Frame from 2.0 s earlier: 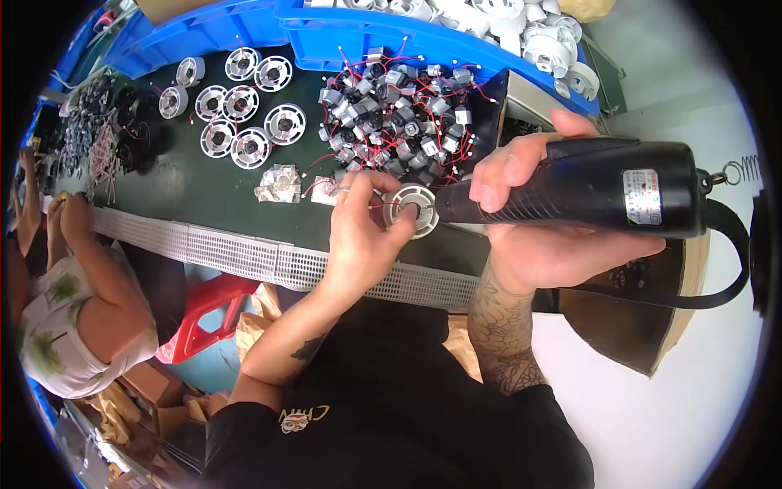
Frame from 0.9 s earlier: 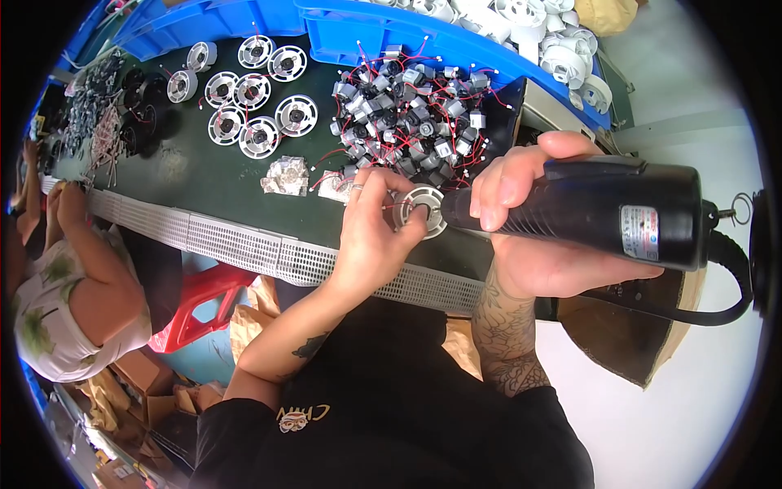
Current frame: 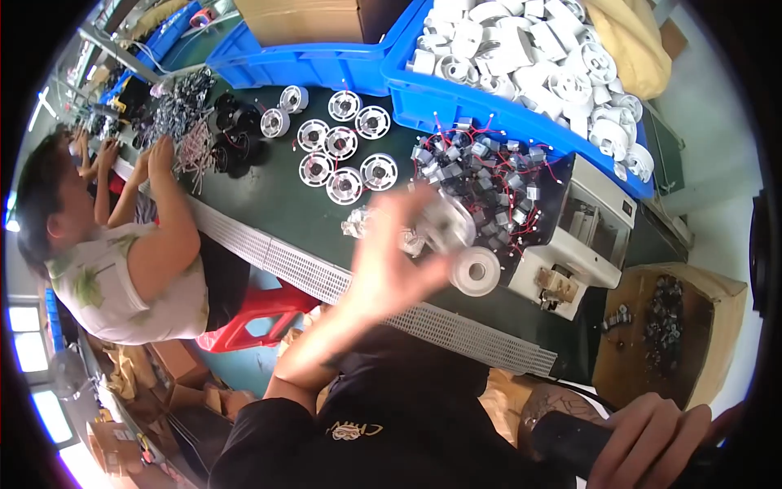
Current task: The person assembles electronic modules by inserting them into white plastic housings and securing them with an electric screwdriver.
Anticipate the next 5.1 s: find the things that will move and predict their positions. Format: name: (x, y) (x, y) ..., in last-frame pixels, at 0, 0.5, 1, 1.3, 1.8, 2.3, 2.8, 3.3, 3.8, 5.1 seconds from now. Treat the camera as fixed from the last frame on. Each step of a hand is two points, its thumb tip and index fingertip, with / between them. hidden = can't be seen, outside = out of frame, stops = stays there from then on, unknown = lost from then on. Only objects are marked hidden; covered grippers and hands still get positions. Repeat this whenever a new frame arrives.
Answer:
black electric screwdriver: (605, 452) (625, 469) (656, 439) (658, 403) (644, 378) (651, 354) (651, 342) (646, 333) (640, 337) (629, 346)
round white plastic housing: (445, 222) (405, 170) (369, 126) (350, 105) stops
round white plastic housing: hidden hidden (473, 30) (492, 228) (482, 270) (482, 270) (482, 270) (474, 269) (480, 271) (474, 265)
small motor module with red wires: hidden hidden hidden hidden hidden (495, 234) (476, 265) (472, 268) (478, 271) (470, 264)
left hand: (446, 249)/(430, 190) (384, 54)/(363, 36) (476, 42)/outside (489, 256)/(495, 194) (472, 250)/(460, 219) (493, 233)/(485, 224) (468, 263)/(474, 253) (473, 265)/(471, 246) (480, 268)/(479, 248) (463, 258)/(465, 248)

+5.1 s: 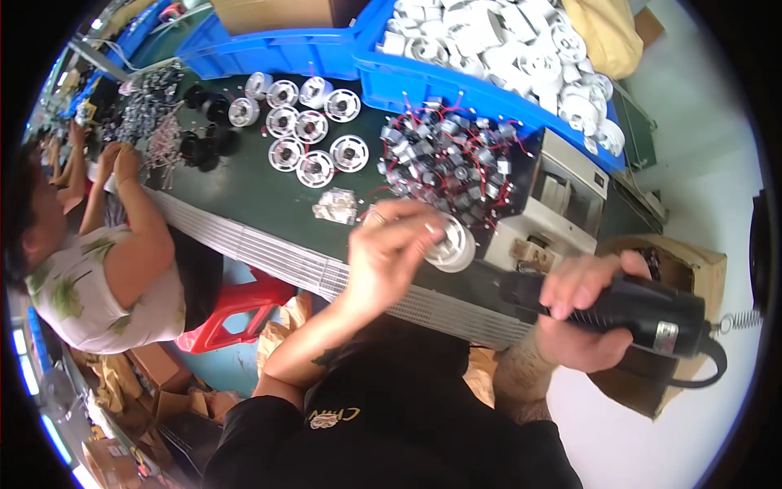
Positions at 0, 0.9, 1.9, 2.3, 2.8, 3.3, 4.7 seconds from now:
black electric screwdriver: (611, 308) (588, 317) (594, 315) (599, 317) (608, 323) (619, 321) (626, 306)
round white plastic housing: (448, 242) (258, 80) stops
round white plastic housing: hidden (389, 38) (460, 248) (457, 246) stops
small motor module with red wires: hidden hidden hidden (459, 173) (475, 218) hidden (452, 245)
left hand: (437, 236)/(439, 225) (392, 32)/(376, 38) (450, 248)/(463, 225) (458, 184)/(463, 157) (453, 223)/(472, 210) (445, 256)/(462, 255) (450, 231)/(432, 228)
right hand: (624, 369)/(638, 243) (561, 341)/(582, 263) (562, 332)/(587, 264) (573, 340)/(586, 263) (588, 347)/(601, 270) (609, 344)/(617, 265) (618, 320)/(633, 254)

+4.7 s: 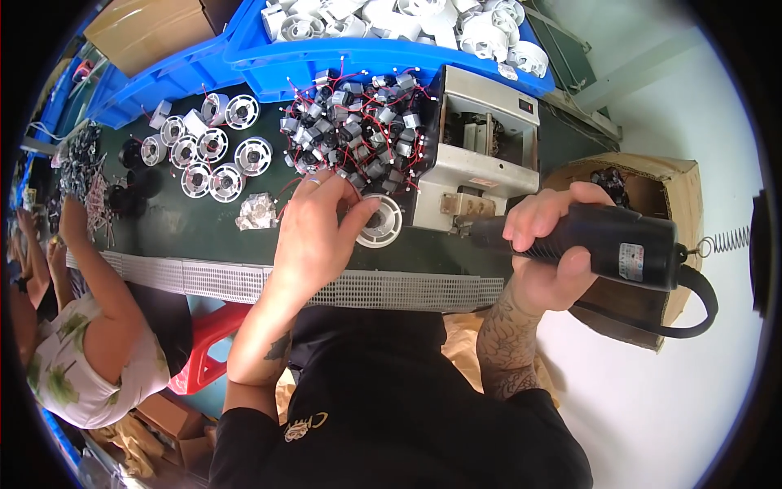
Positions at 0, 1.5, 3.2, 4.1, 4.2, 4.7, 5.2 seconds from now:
black electric screwdriver: (584, 242) (504, 192) (526, 224) (499, 198) (491, 201) (474, 206) (583, 248)
round white plastic housing: (376, 221) (381, 221) (382, 217) (384, 220) (385, 220) (384, 218) (209, 129)
small motor module with red wires: (374, 220) (379, 221) (378, 219) (379, 220) (380, 221) (379, 219) (204, 131)
left hand: (368, 205)/(348, 207) (381, 217)/(370, 196) (398, 246)/(386, 227) (396, 246)/(375, 210) (396, 245)/(377, 209) (394, 243)/(377, 208) (227, 134)/(202, 124)
right hand: (576, 263)/(580, 177) (495, 221)/(464, 112) (576, 302)/(537, 122) (510, 225)/(475, 113) (463, 228)/(464, 113) (453, 239)/(435, 132) (614, 299)/(592, 182)

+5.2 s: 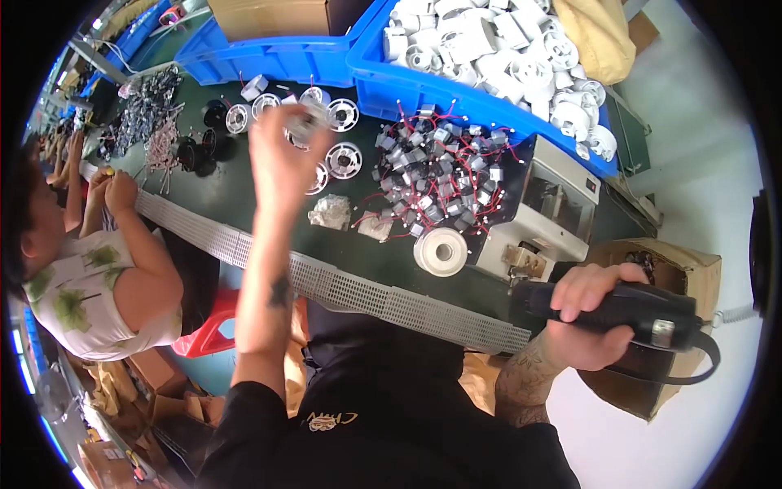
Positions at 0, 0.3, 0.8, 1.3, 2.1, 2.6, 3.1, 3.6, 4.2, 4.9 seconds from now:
black electric screwdriver: (611, 311) (588, 326) (580, 331) (586, 324) (593, 328) (609, 332) (614, 305) (607, 302) (582, 269) (557, 259)
round white plastic housing: (305, 121) (297, 110) (285, 95) stops
round white plastic housing: hidden hidden (408, 43) (447, 246) (446, 251) stops
small motor module with red wires: hidden hidden hidden hidden (458, 221) (448, 250) (443, 250) stops
left hand: (324, 132)/(303, 114) (324, 49)/(304, 35) (415, 57)/(397, 35) (453, 275)/(461, 247) (430, 223)/(455, 212) (440, 249)/(467, 211) (444, 252)/(445, 237) (438, 250)/(442, 238) (444, 251)/(431, 235) (444, 252)/(434, 235)
right hand: (627, 354)/(629, 260) (581, 356)/(591, 280) (553, 356)/(575, 282) (566, 352)/(577, 272) (577, 355)/(589, 278) (601, 352)/(611, 284) (604, 316)/(621, 254) (594, 320)/(606, 254) (576, 297)/(565, 194) (518, 262)/(528, 200)

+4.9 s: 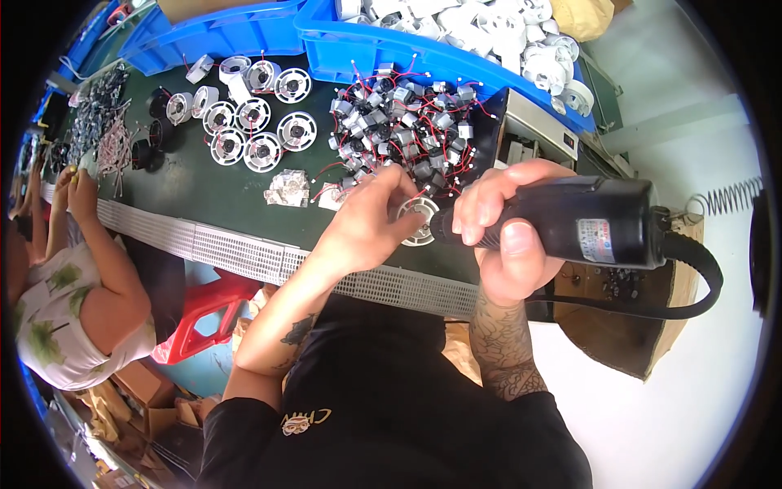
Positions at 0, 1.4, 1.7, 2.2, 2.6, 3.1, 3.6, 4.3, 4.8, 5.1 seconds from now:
black electric screwdriver: (556, 221) (605, 282) (599, 283) (597, 288) (597, 290) (592, 277) (599, 281) (618, 271) (607, 266) (614, 271)
round white plastic housing: (418, 221) (272, 70) stops
round white plastic housing: hidden hidden outside outside outside (418, 219) (425, 222) (426, 220) (421, 219) (419, 218)
small motor module with red wires: hidden hidden hidden hidden hidden hidden (441, 161) (412, 219) stops
left hand: (418, 219)/(406, 202) (430, 233)/(438, 217) (436, 236)/(441, 229) outside outside (411, 206)/(399, 191) (429, 164)/(441, 146) (406, 226)/(401, 204) (407, 208)/(391, 215) (404, 208)/(389, 213)
right hand: (513, 226)/(518, 156) (594, 304)/(592, 229) (587, 300)/(588, 232) (579, 299)/(585, 236) (575, 301)/(588, 246) (561, 285)/(579, 229) (572, 290)/(588, 227) (609, 285)/(617, 219) (586, 277)/(603, 216) (584, 297)/(601, 211)

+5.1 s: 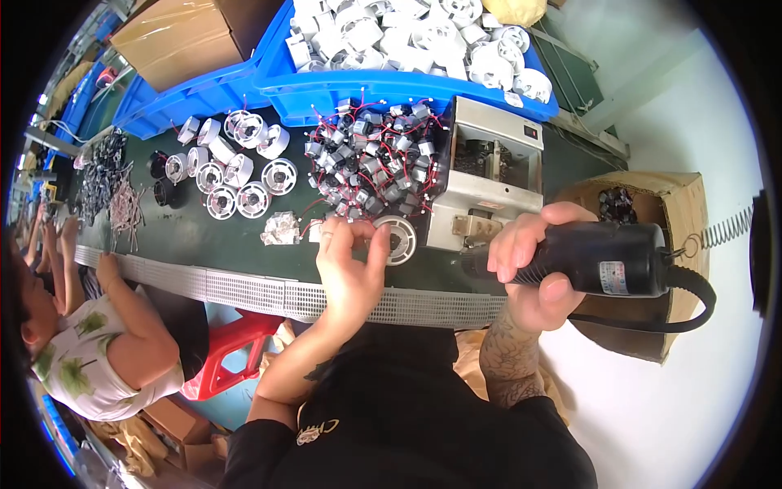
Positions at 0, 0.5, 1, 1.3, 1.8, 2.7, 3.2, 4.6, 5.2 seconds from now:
black electric screwdriver: (577, 258) (524, 217) (494, 202) (493, 206) (560, 270) (558, 281) (550, 281) (582, 249) (581, 259)
round white plastic housing: (392, 240) (392, 240) (391, 241) (389, 240) (237, 149) hidden hidden hidden hidden
round white plastic housing: hidden hidden hidden hidden hidden (403, 219) (389, 241) stops
small motor module with red wires: (391, 241) (392, 240) (395, 241) (393, 240) (238, 149) hidden hidden hidden hidden
small motor module with red wires: hidden hidden hidden hidden hidden hidden (370, 179) (391, 238) (394, 238)
left hand: (384, 232)/(369, 239) (391, 241)/(371, 227) (394, 243)/(378, 229) (396, 242)/(379, 228) (231, 147)/(226, 145) (374, 246)/(398, 224) (365, 200)/(376, 187) (388, 234)/(381, 214) (393, 234)/(389, 215)
right hand: (543, 292)/(556, 198) (491, 242)/(492, 150) (418, 223)/(440, 158) (416, 225)/(441, 161) (553, 306)/(555, 214) (534, 301)/(545, 233) (523, 302)/(534, 233) (560, 255)/(577, 195) (560, 271)/(575, 203)

